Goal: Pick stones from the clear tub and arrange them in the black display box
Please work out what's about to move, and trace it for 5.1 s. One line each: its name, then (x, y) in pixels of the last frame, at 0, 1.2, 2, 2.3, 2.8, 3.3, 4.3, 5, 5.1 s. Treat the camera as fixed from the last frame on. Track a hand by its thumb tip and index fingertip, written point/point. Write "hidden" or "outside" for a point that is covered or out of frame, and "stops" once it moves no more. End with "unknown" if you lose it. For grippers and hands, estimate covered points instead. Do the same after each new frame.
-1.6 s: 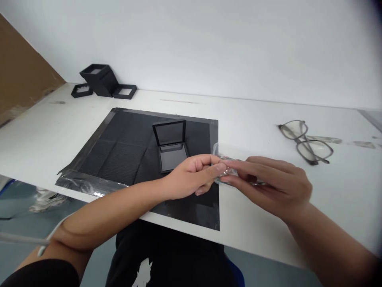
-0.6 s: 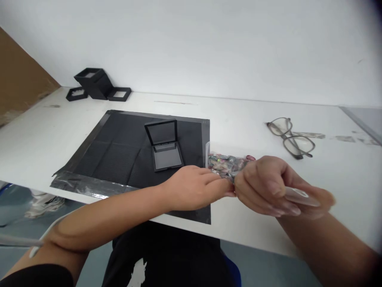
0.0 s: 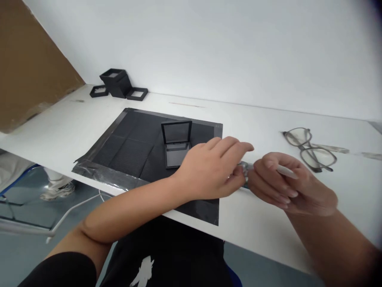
pale translucent stone: (286, 171) hidden hidden hidden hidden hidden (171, 147) stops
left hand: (244, 167)/(250, 153) (166, 146)/(176, 142) (172, 152)/(177, 148) (172, 149)/(174, 150) (174, 152)/(175, 152) (171, 156)/(176, 157) (171, 150)/(170, 148) (168, 149)/(168, 144) (168, 150)/(168, 146)
right hand: (282, 166)/(265, 171) (229, 170)/(220, 154) (225, 178)/(214, 165) (223, 177)/(214, 168) (221, 176)/(214, 166) (222, 177)/(213, 168) (224, 176)/(219, 156) (226, 175)/(220, 162) (225, 175)/(220, 163)

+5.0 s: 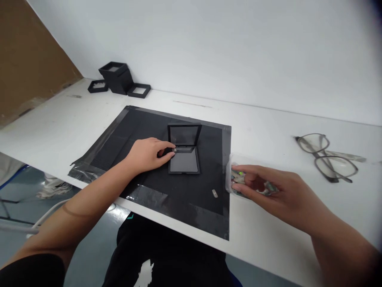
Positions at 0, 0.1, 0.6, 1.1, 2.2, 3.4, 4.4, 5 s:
left hand: (173, 153)/(173, 147) (173, 154)/(172, 149) (176, 155)/(177, 152) (180, 156)/(178, 153) (176, 152)/(171, 146) (182, 161)/(174, 158) (181, 161)/(175, 149) (181, 163)/(183, 151)
right hand: (238, 186)/(232, 171) (238, 186)/(232, 171) (238, 187)/(232, 174) (237, 188)/(231, 176) (239, 186)/(232, 174) (239, 184)/(232, 176) (244, 180)/(236, 171) (254, 169)/(250, 163)

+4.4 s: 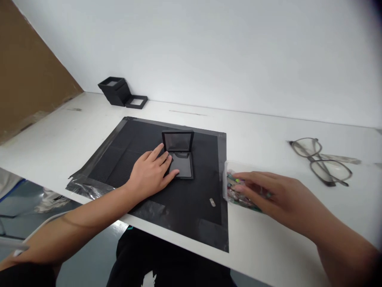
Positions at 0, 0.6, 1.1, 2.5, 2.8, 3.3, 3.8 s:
small whitish stone: hidden hidden hidden (270, 186) (202, 200) (186, 230) hidden
left hand: (177, 170)/(172, 158) (177, 172)/(179, 160) (176, 172)/(176, 156) (177, 182)/(181, 178) (182, 197)/(180, 189) (179, 223)/(185, 226) (172, 200)/(174, 200)
right hand: (240, 187)/(233, 178) (249, 176)/(245, 170) (241, 186)/(234, 187) (267, 187)/(268, 197) (198, 198)/(209, 209) (190, 229)/(198, 235) (183, 189)/(183, 194)

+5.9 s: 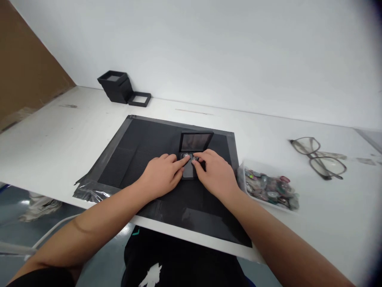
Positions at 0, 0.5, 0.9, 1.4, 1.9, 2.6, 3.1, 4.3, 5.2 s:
left hand: (182, 168)/(188, 157) (184, 172)/(188, 159) (187, 177)/(188, 162) (186, 174)/(180, 152) (180, 161)/(179, 153) (175, 155)/(178, 154) (182, 157)/(187, 151) (185, 165)/(184, 163) (189, 171)/(192, 163)

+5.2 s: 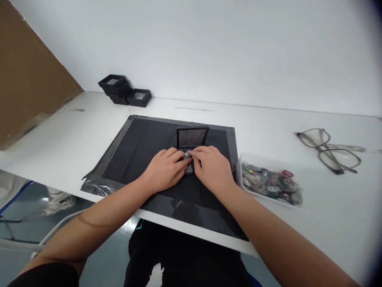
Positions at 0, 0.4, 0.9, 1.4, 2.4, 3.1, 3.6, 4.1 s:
pale pinkish stone: hidden hidden hidden hidden hidden hidden (280, 169) (300, 199)
left hand: (186, 166)/(190, 159) (186, 166)/(189, 155) (185, 169)/(186, 153) (185, 171)/(187, 154) (209, 191)/(218, 182) (256, 173)/(251, 175) (291, 171)/(267, 167) (308, 203)/(280, 193)
right hand: (195, 155)/(189, 153) (195, 156)/(189, 154) (189, 162)/(186, 152) (187, 168)/(186, 155) (302, 146)/(296, 143) (292, 152)/(281, 154) (283, 155)/(274, 154) (273, 162)/(268, 156)

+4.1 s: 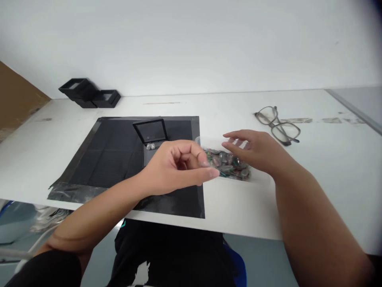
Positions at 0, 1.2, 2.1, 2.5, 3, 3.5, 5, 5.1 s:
clear plastic tub of stones: (226, 162) (215, 173) (212, 174) (211, 173) (209, 172) (209, 172) (217, 167) (220, 163)
left hand: (218, 174)/(201, 170) (208, 192)/(186, 181) (204, 173)/(194, 168) (201, 172)/(195, 166) (200, 171)/(193, 171) (201, 172)/(196, 168) (188, 179)/(195, 181) (187, 180)/(194, 183)
right hand: (223, 144)/(223, 139) (211, 158)/(209, 153) (210, 167)/(206, 170) (209, 169)/(207, 175) (208, 168)/(210, 174) (207, 167)/(209, 175) (203, 187)/(200, 178) (207, 178)/(203, 173)

